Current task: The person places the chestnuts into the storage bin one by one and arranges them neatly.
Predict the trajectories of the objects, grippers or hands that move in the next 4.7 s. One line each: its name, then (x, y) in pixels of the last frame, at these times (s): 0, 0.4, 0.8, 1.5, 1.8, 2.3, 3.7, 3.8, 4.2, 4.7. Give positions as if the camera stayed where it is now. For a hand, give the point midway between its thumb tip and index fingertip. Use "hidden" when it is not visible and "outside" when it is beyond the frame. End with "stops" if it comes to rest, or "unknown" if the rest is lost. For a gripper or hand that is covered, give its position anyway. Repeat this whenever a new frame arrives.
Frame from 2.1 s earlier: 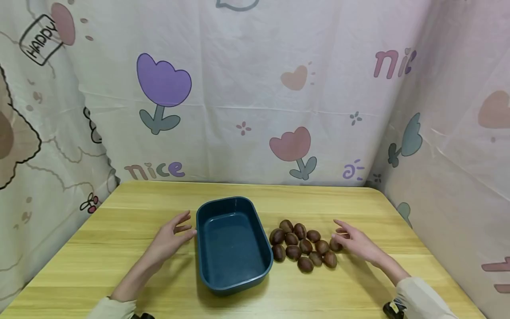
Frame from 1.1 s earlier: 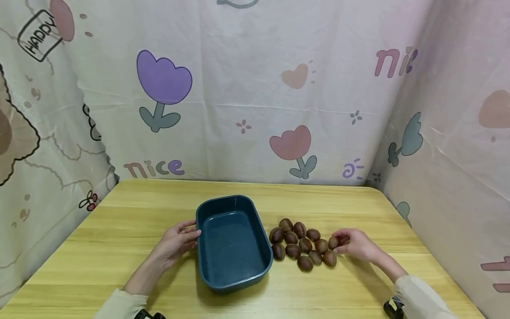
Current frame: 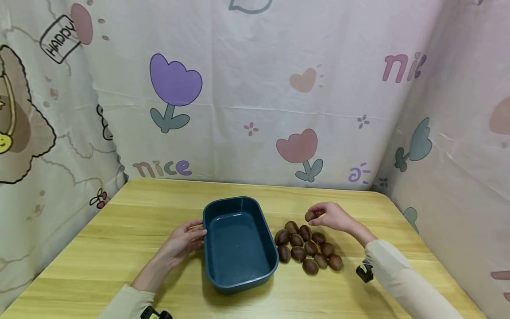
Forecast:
brown chestnut: (310, 216) (292, 204) (278, 195) (251, 190) (235, 194) (220, 206) (216, 221) stops
right hand: (305, 219) (286, 208) (271, 199) (243, 195) (229, 196) (214, 207) (207, 222) (207, 222) (210, 214) (215, 196)

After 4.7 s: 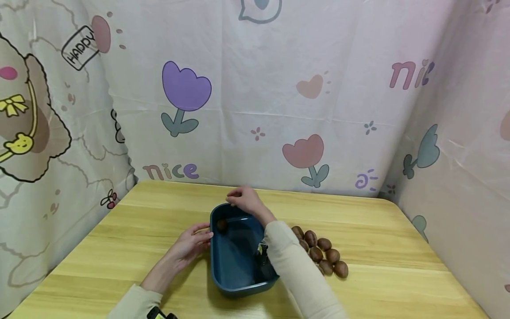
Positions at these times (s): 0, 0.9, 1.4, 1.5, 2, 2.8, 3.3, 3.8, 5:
brown chestnut: (324, 244) (324, 244) (324, 244) (324, 244) (324, 244) (324, 242) (323, 240) (320, 230) (286, 204)
right hand: (221, 198) (273, 204) (296, 220) (300, 223) (316, 236) (317, 246) (317, 245) (314, 233) (279, 206)

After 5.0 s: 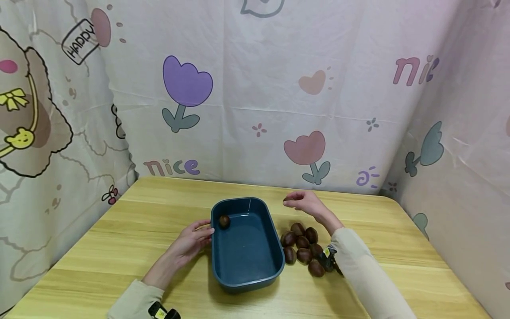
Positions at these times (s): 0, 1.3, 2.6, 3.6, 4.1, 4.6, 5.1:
brown chestnut: (288, 201) (240, 197) (234, 217) stops
right hand: (280, 203) (231, 198) (227, 217) (228, 195) (254, 198) (273, 215) (295, 232)

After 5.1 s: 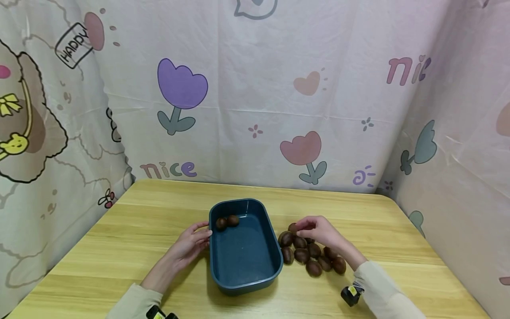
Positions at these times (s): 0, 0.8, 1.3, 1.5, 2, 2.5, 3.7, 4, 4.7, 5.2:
brown chestnut: (330, 253) (330, 251) (329, 250) (328, 249) (324, 241) (316, 234) (281, 214) (270, 205) (242, 196) (242, 211)
right hand: (292, 232) (323, 250) (325, 252) (325, 252) (320, 244) (309, 236) (277, 215) (265, 206) (235, 198) (235, 211)

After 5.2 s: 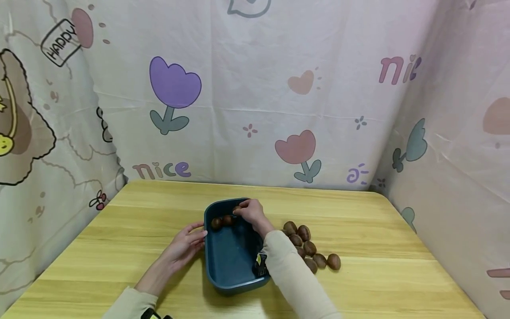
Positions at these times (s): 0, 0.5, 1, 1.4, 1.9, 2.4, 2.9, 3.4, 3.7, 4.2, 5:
brown chestnut: (334, 261) (334, 261) (334, 261) (334, 261) (334, 261) (334, 261) (334, 261) (334, 261) (334, 261) (335, 260) (325, 245)
right hand: (230, 211) (232, 214) (235, 220) (235, 199) (255, 199) (273, 211) (294, 223) (313, 244) (323, 260) (325, 265) (319, 249)

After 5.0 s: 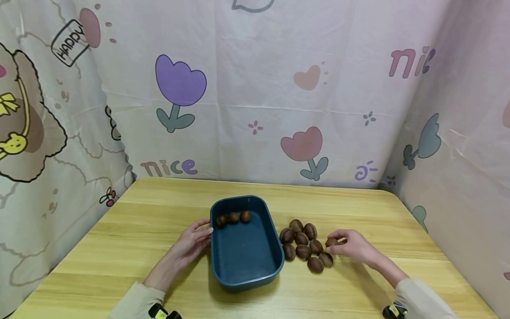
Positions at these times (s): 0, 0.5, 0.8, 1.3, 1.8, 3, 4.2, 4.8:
brown chestnut: (331, 244) (307, 221) (292, 207) (269, 191) (243, 194) (221, 222) (222, 231) (222, 231)
right hand: (325, 247) (300, 223) (285, 209) (260, 195) (233, 197) (216, 230) (222, 215) (266, 201)

